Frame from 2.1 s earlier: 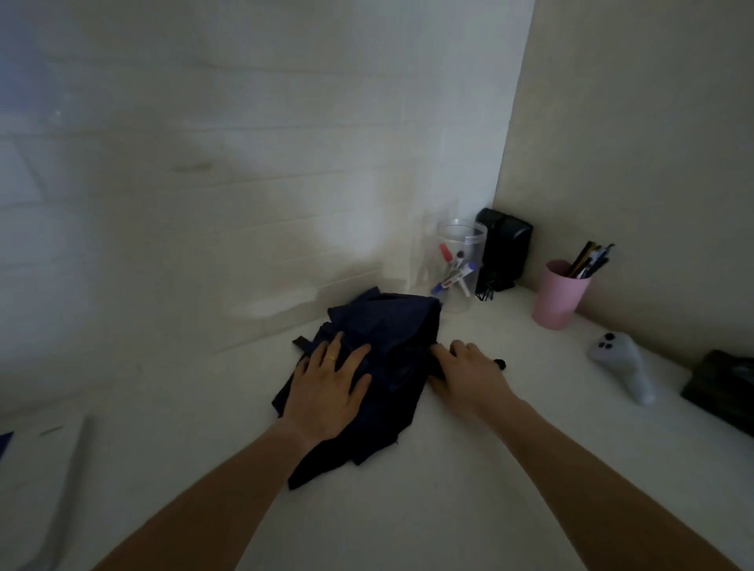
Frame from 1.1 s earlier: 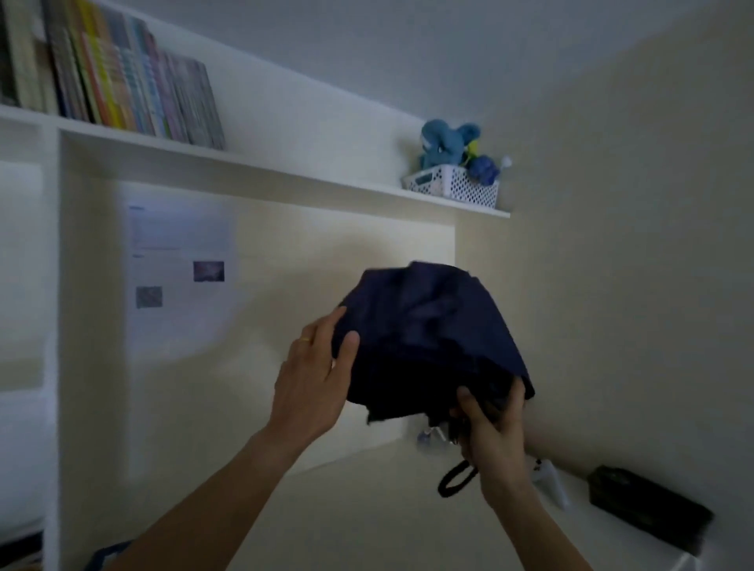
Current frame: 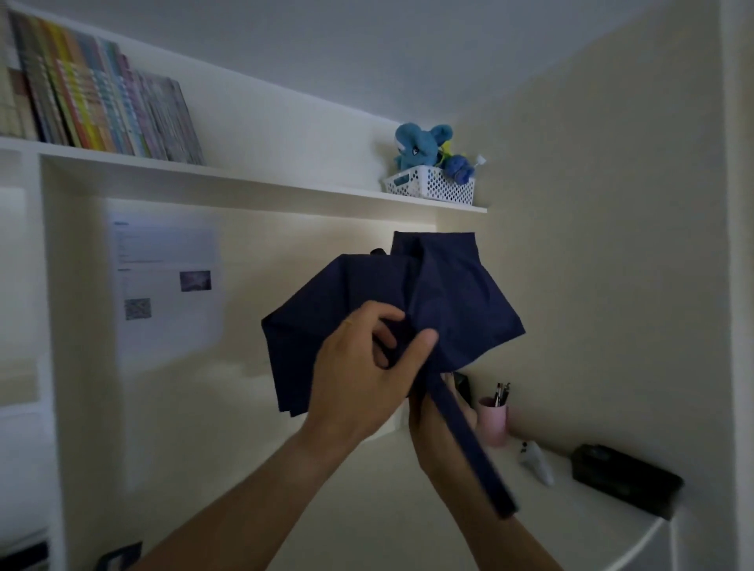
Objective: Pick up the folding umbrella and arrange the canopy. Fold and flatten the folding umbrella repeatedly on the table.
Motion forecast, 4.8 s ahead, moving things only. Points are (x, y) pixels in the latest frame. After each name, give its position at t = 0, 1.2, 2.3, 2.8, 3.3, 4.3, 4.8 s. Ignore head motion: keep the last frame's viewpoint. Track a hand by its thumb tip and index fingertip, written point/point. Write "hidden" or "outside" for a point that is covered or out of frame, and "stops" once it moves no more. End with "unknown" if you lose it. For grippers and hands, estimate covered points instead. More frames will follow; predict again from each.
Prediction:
navy blue folding umbrella: (401, 312) (321, 515) (335, 503) (319, 482) (328, 483) (339, 465) (338, 500)
left hand: (430, 334)/(406, 320) (304, 514)/(304, 512) (327, 513)/(327, 512) (312, 497)/(282, 473) (289, 529)/(282, 535) (294, 493)/(292, 484) outside/(356, 562)
right hand: (417, 391)/(421, 376) (383, 512)/(379, 493) (331, 506)/(346, 503) (345, 471)/(344, 473) (370, 442)/(366, 438) (365, 511)/(362, 520) outside

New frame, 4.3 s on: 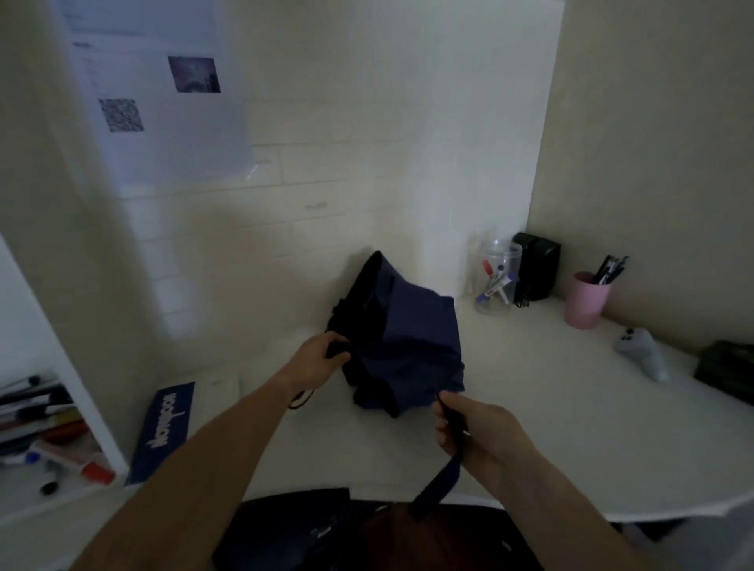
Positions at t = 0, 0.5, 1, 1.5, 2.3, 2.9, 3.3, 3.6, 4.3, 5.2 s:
navy blue folding umbrella: (401, 339) (401, 380) (399, 396) (396, 392) (397, 379) (406, 382) (411, 389) (408, 383) (396, 389) (391, 384)
left hand: (345, 357)/(343, 348) (430, 487)/(420, 445) (373, 509)/(398, 477) (384, 459)/(387, 420) (370, 336)/(356, 339) (372, 360)/(366, 357) (380, 422)/(385, 404) (403, 462)/(407, 427) (380, 421)/(375, 424) (349, 378)/(343, 379)
right hand: (435, 398)/(431, 408) (447, 512)/(438, 491) (449, 502)/(439, 489) (414, 458)/(406, 416) (434, 344)/(441, 330) (448, 382)/(442, 347) (453, 435)/(445, 409) (452, 440)/(452, 427) (438, 429)/(433, 432) (432, 373)/(436, 358)

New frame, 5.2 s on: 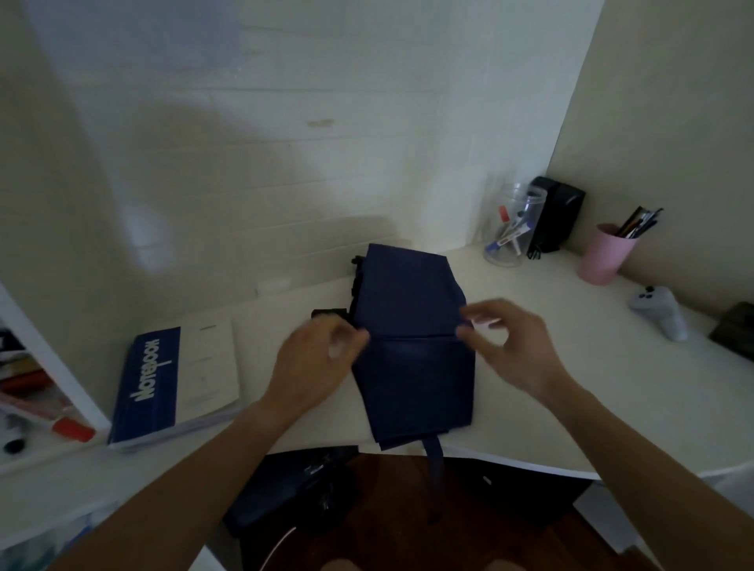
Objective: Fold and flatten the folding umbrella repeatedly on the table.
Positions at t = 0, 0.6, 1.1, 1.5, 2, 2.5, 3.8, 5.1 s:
left hand: (366, 331)/(355, 331) (378, 279)/(352, 267) (385, 379)/(393, 358) (373, 404)/(385, 385) (371, 413)/(389, 410) (431, 405)/(431, 377) (383, 427)/(382, 368) (402, 270)/(392, 285)
right hand: (459, 329)/(463, 312) (445, 300)/(451, 272) (474, 363)/(468, 338) (481, 400)/(471, 383) (481, 418)/(469, 404) (482, 428)/(464, 420) (453, 419)/(437, 369) (469, 288)/(468, 279)

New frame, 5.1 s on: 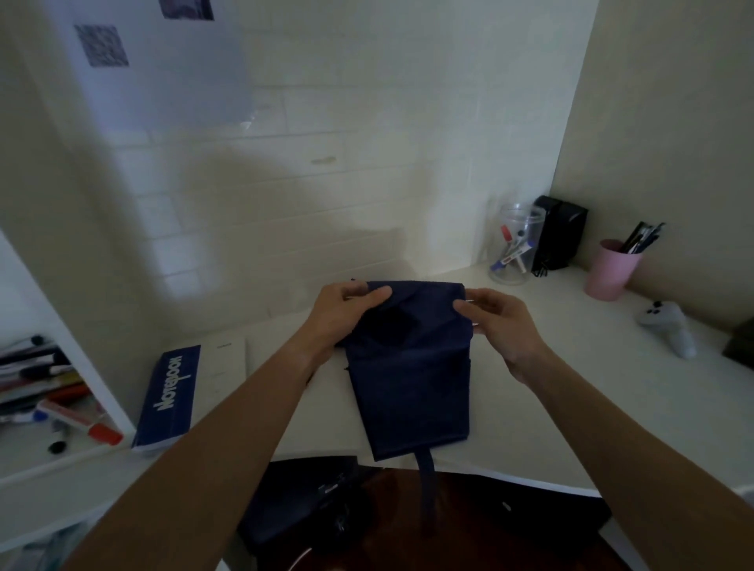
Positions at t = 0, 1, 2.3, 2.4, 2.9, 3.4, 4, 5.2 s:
navy blue folding umbrella: (410, 356) (409, 358) (410, 367) (410, 367) (409, 370) (411, 373) (410, 370) (409, 357)
left hand: (389, 290)/(383, 304) (376, 373)/(385, 379) (379, 401)/(361, 415) (378, 403)/(363, 404) (382, 421)/(383, 396) (386, 440)/(376, 392) (392, 436)/(375, 418) (382, 434)/(383, 371)
right hand: (454, 305)/(455, 297) (463, 378)/(461, 383) (464, 385)/(467, 386) (463, 388)/(466, 388) (467, 401)/(468, 375) (465, 425)/(462, 407) (436, 410)/(415, 394) (433, 420)/(422, 372)

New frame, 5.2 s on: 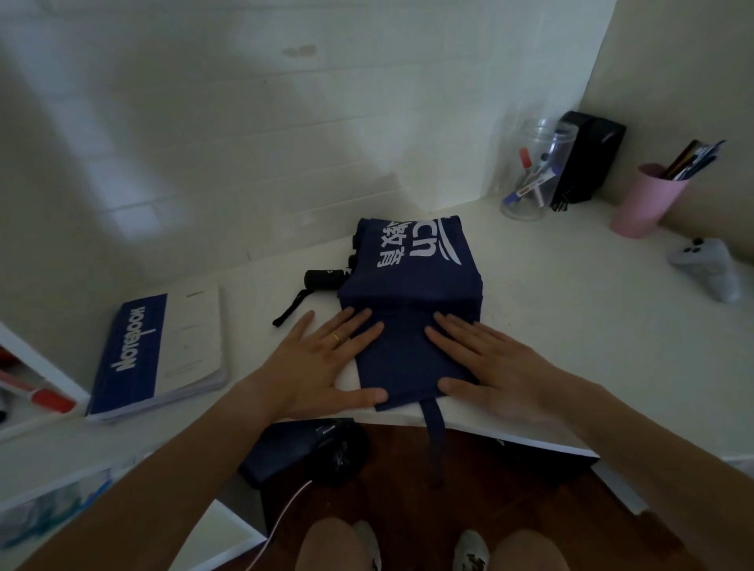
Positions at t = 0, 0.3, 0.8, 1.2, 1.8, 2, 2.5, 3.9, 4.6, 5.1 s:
left hand: (381, 396)/(381, 323) (428, 359)/(438, 323) (379, 362)/(397, 334) (383, 374)/(396, 337) (383, 379)/(378, 339) (379, 355)/(341, 321) (372, 336)/(388, 365) (368, 368)/(342, 380) (375, 382)/(354, 398) (384, 398)/(351, 404)
right hand: (441, 378)/(427, 324) (440, 380)/(430, 324) (453, 368)/(437, 325) (438, 244)/(459, 232) (463, 341)/(463, 313) (466, 357)/(468, 341) (472, 372)/(459, 344) (476, 324)/(485, 315) (444, 386)/(434, 344) (459, 384)/(468, 380)

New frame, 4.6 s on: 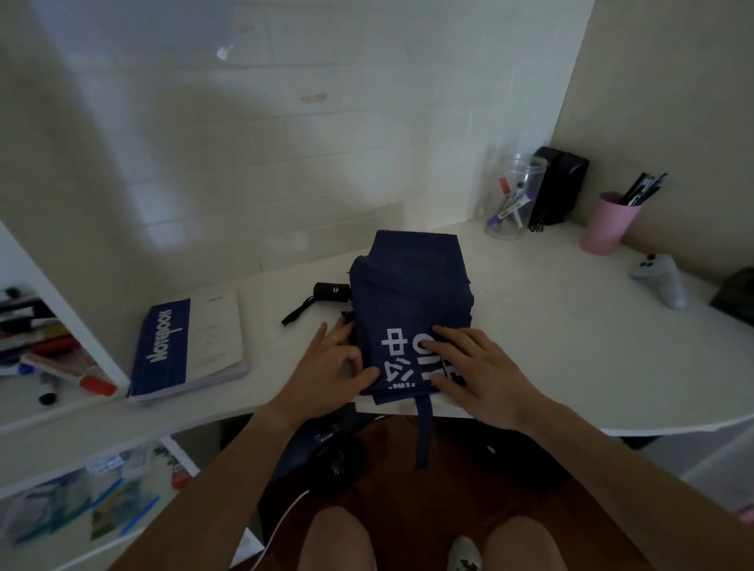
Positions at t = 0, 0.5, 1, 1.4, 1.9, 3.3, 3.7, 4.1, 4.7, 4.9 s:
left hand: (376, 371)/(358, 383) (384, 383)/(356, 389) (398, 363)/(407, 333) (389, 385)/(391, 332) (385, 392)/(383, 331) (379, 358)/(373, 324) (384, 364)/(378, 325) (412, 336)/(418, 326) (405, 370)/(407, 329) (394, 379)/(388, 326)
right hand: (434, 373)/(426, 339) (447, 372)/(454, 368) (443, 364)/(454, 361) (434, 376)/(429, 328) (430, 267)/(452, 248) (465, 385)/(462, 378) (467, 384)/(464, 386) (469, 385)/(466, 386) (419, 366)/(415, 325) (436, 375)/(433, 328)

